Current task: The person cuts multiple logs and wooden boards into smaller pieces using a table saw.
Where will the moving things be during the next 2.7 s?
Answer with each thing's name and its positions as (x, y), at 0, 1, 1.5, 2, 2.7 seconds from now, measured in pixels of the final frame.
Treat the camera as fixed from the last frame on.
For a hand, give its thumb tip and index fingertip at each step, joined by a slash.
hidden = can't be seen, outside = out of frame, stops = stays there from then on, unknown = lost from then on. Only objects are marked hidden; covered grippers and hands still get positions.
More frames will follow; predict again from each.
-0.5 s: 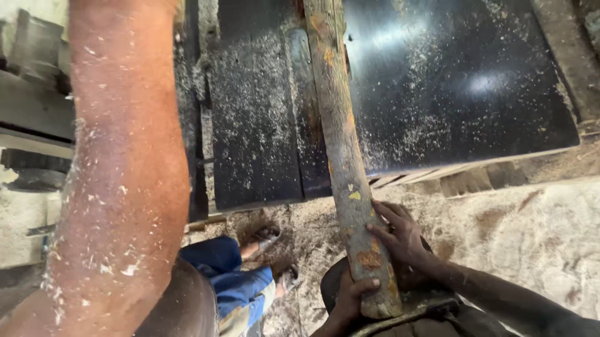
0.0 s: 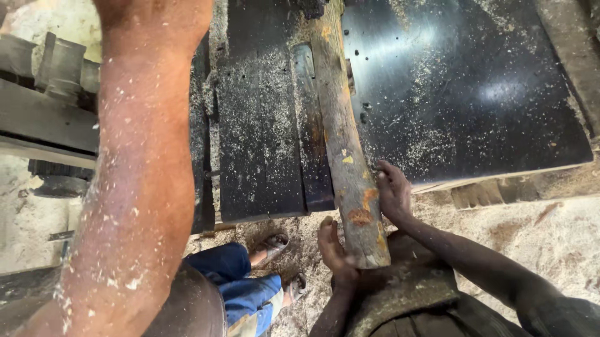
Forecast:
thin log with grey bark and orange patches: (338, 117) (381, 10) outside stops
left hand: (352, 241)/(335, 224) (337, 120)/(319, 116) (473, 214)/(459, 189) (553, 181)/(557, 163) outside
right hand: (383, 173)/(378, 165) (513, 217)/(506, 211) unknown

